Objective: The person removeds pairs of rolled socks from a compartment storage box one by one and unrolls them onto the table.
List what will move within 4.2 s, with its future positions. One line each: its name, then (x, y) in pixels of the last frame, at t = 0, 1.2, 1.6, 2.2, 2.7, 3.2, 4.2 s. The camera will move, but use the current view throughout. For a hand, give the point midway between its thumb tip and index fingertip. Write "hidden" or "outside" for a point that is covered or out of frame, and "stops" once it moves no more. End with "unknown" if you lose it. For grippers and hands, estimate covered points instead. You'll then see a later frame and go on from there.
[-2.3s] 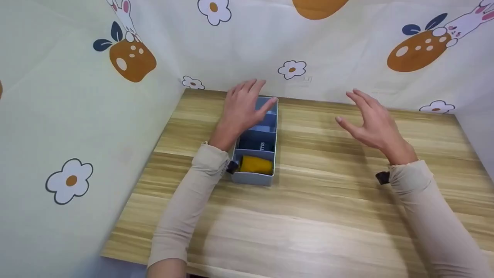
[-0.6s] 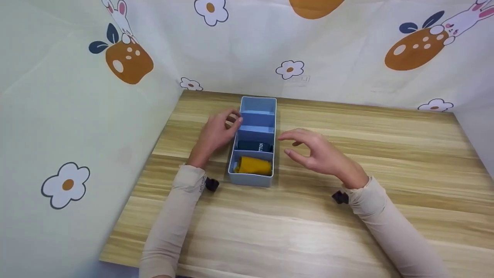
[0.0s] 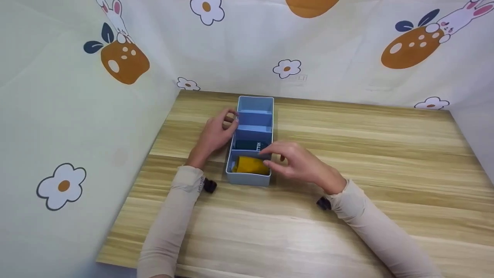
yellow sock with striped cuff: (252, 164) (247, 164) (248, 166) (248, 166) (247, 163) (248, 160) (261, 153)
right hand: (259, 162) (251, 170) (246, 169) (250, 170) (248, 167) (251, 164) (264, 156)

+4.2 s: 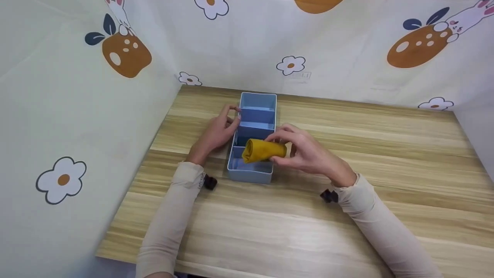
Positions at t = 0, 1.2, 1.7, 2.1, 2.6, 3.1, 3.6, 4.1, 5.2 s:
yellow sock with striped cuff: (263, 151) (298, 156) (302, 167) (303, 166) (306, 165) (311, 166) (308, 160) (307, 159) (306, 156)
left hand: (237, 116) (237, 115) (237, 116) (238, 116) (284, 147) (303, 168) (301, 179) stops
right hand: (266, 153) (298, 161) (303, 169) (305, 169) (308, 166) (310, 166) (309, 162) (310, 157) (308, 146)

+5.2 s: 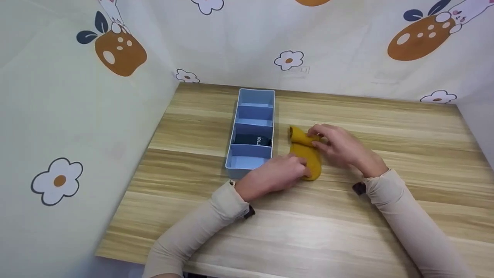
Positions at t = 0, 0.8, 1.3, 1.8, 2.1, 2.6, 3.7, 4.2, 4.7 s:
yellow sock with striped cuff: (306, 152) (305, 148) (304, 146) (305, 144) (305, 143) (305, 141) stops
right hand: (307, 143) (310, 136) (313, 131) (314, 128) (315, 125) (318, 122) (326, 109) (324, 112) (323, 120)

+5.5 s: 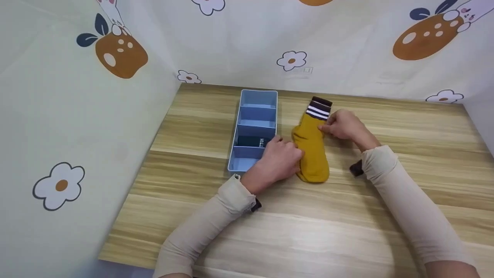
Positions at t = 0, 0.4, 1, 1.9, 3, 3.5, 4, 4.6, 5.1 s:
yellow sock with striped cuff: (311, 141) (312, 141) (313, 141) (321, 145) (323, 145) (330, 144) (339, 151) stops
left hand: (294, 162) (298, 166) (302, 167) (301, 166) (305, 166) (304, 168) (307, 164) (308, 149) (306, 147)
right hand: (321, 133) (322, 129) (322, 123) (333, 121) (329, 129) (330, 172) (336, 155) (327, 129) (325, 130)

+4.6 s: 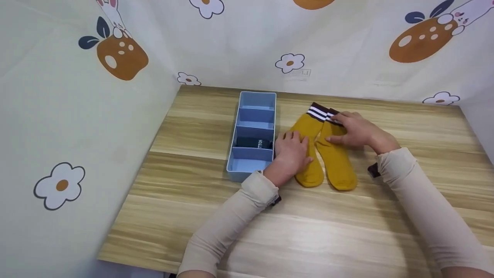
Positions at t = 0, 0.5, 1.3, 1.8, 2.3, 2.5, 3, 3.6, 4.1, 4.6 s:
yellow sock with striped cuff: (307, 139) (306, 140) (303, 145) (294, 149) stops
rolled dark green socks: (253, 143) (253, 143) (253, 143) (253, 143) (253, 143) (253, 143) (253, 143) (243, 144) stops
left hand: (306, 150) (304, 148) (304, 143) (269, 124) (240, 118) (240, 119) stops
right hand: (325, 131) (323, 131) (323, 125) (308, 121) (283, 130) (275, 134) (257, 143) (253, 145) stops

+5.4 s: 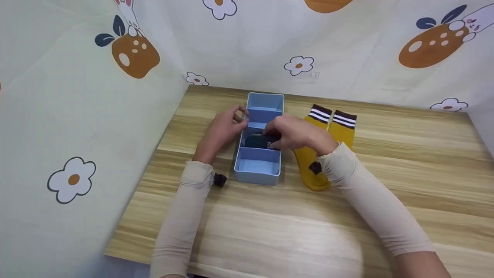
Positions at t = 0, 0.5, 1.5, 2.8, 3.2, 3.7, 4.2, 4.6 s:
rolled dark green socks: (259, 141) (264, 137) (308, 130) (383, 153) (390, 158) (392, 159) (393, 160) (395, 155)
left hand: (245, 121) (245, 121) (245, 120) (245, 120) (282, 122) (357, 159) (368, 159) (367, 156)
right hand: (262, 146) (266, 138) (309, 132) (379, 154) (383, 159) (384, 158) (382, 156) (376, 158)

